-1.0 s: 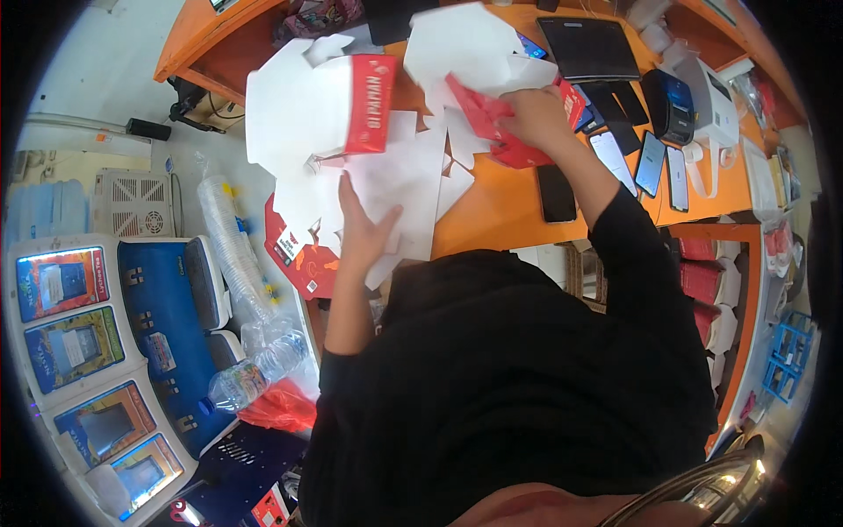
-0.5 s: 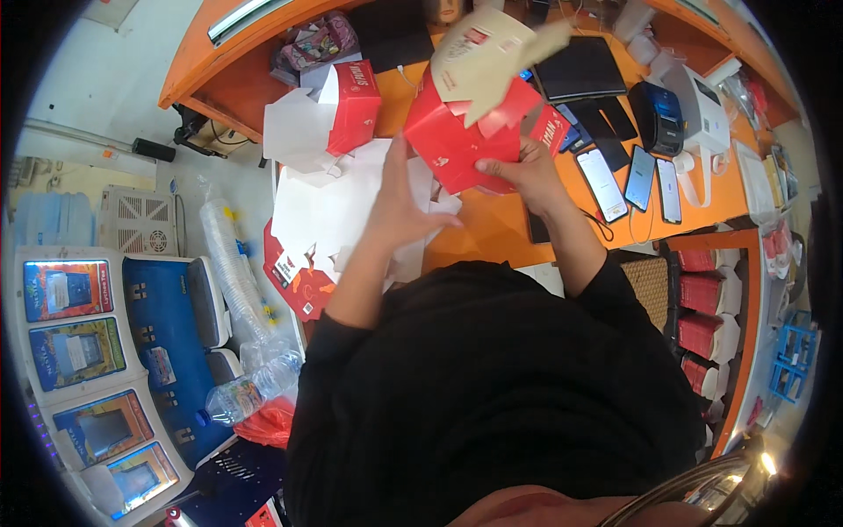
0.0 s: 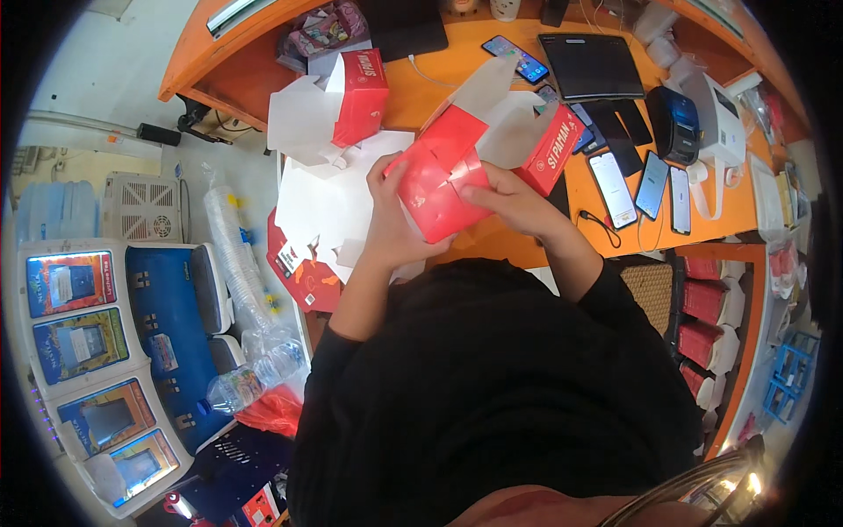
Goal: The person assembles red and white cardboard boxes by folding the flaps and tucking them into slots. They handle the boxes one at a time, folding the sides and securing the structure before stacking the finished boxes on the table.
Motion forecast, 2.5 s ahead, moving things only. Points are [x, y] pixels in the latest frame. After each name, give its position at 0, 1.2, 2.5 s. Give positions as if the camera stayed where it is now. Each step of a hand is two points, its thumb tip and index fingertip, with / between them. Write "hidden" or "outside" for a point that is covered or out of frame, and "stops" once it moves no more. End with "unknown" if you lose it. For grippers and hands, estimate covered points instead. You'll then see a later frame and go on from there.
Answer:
red and white folded cardboard box: [450, 165] [434, 71] [434, 71]
flat unfolded cardboard box blank: [339, 202] [336, 199] [228, 229]
left hand: [453, 234]/[400, 157] [364, 261]/[353, 249] [304, 243]/[312, 226]
right hand: [461, 198]/[448, 170] [377, 253]/[379, 235] [329, 237]/[316, 228]

